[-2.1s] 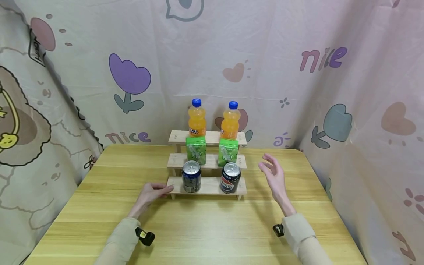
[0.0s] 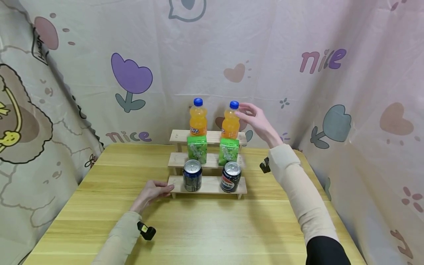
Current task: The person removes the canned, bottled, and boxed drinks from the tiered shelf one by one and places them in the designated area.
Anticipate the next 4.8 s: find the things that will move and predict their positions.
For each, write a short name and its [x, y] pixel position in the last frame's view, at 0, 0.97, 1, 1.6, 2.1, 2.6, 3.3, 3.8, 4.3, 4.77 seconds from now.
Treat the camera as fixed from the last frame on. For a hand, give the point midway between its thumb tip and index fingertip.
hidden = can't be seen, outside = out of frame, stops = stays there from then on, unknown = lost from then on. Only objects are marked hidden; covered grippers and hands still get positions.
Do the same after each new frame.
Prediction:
orange soda bottle with blue cap: [231, 123] [231, 123] [231, 123] [231, 123] [232, 123] [236, 121] [250, 120] [262, 125] [271, 132] [276, 140]
right hand: [234, 108] [228, 107] [228, 107] [226, 107] [228, 107] [233, 104] [248, 102] [260, 108] [270, 117] [276, 126]

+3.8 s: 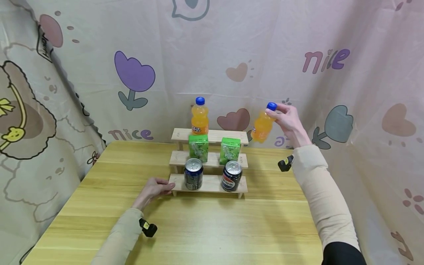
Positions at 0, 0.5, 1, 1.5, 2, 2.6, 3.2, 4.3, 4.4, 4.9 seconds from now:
orange soda bottle with blue cap: [264, 124] [273, 132] [277, 140] [280, 149] [280, 155] [280, 158] stops
right hand: [262, 108] [272, 117] [278, 126] [281, 136] [282, 142] [282, 145] [282, 147] [282, 139] [282, 136] [271, 122]

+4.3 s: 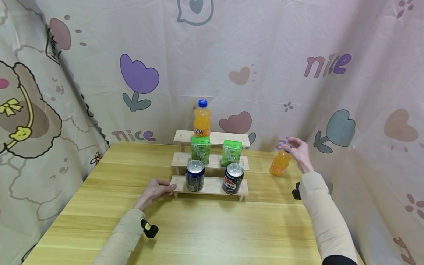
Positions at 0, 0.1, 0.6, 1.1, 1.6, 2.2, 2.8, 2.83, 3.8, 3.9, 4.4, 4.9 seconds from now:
right hand: [284, 142] [283, 139] [272, 125] [253, 116] [231, 111] [215, 107] [205, 105] [205, 105] [197, 104] stops

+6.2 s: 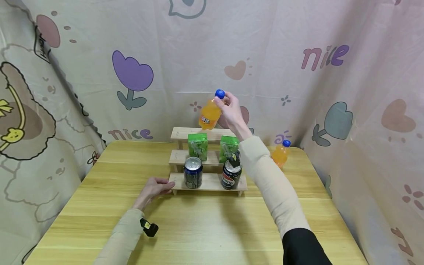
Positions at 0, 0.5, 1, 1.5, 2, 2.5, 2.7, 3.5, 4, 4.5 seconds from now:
orange soda bottle with blue cap: [211, 112] [231, 113] [249, 117] [261, 126] [265, 135] [265, 148] [265, 151] [261, 156] stops
right hand: [211, 95] [232, 96] [252, 99] [264, 111] [268, 122] [267, 134] [266, 138] [262, 144] stops

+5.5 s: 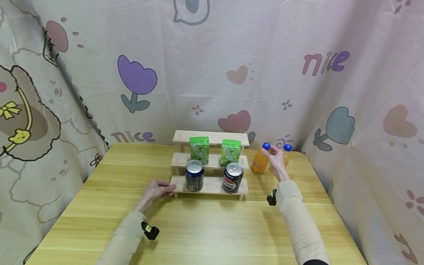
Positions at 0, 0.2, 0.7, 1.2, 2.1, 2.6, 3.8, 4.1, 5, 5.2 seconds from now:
green drink carton: [231, 152] [231, 152] [231, 152] [231, 152] [231, 152] [231, 152] [230, 152] [230, 152] [240, 150] [245, 150]
right hand: [262, 147] [262, 147] [266, 144] [262, 142] [243, 146] [235, 147] [229, 146] [228, 146] [241, 142] [246, 142]

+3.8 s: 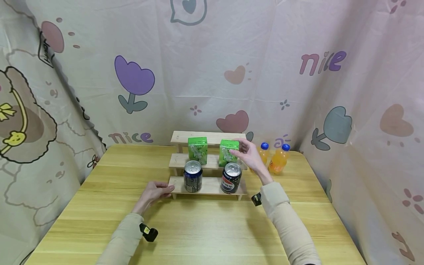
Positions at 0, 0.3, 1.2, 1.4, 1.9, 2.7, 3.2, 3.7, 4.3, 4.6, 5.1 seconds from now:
green drink carton: [229, 152] [229, 152] [239, 150] [244, 150] [256, 153] [276, 161] [283, 168] [285, 173] [286, 176] stops
right hand: [227, 147] [227, 146] [240, 143] [245, 143] [258, 145] [278, 155] [285, 162] [287, 167] [288, 170] stops

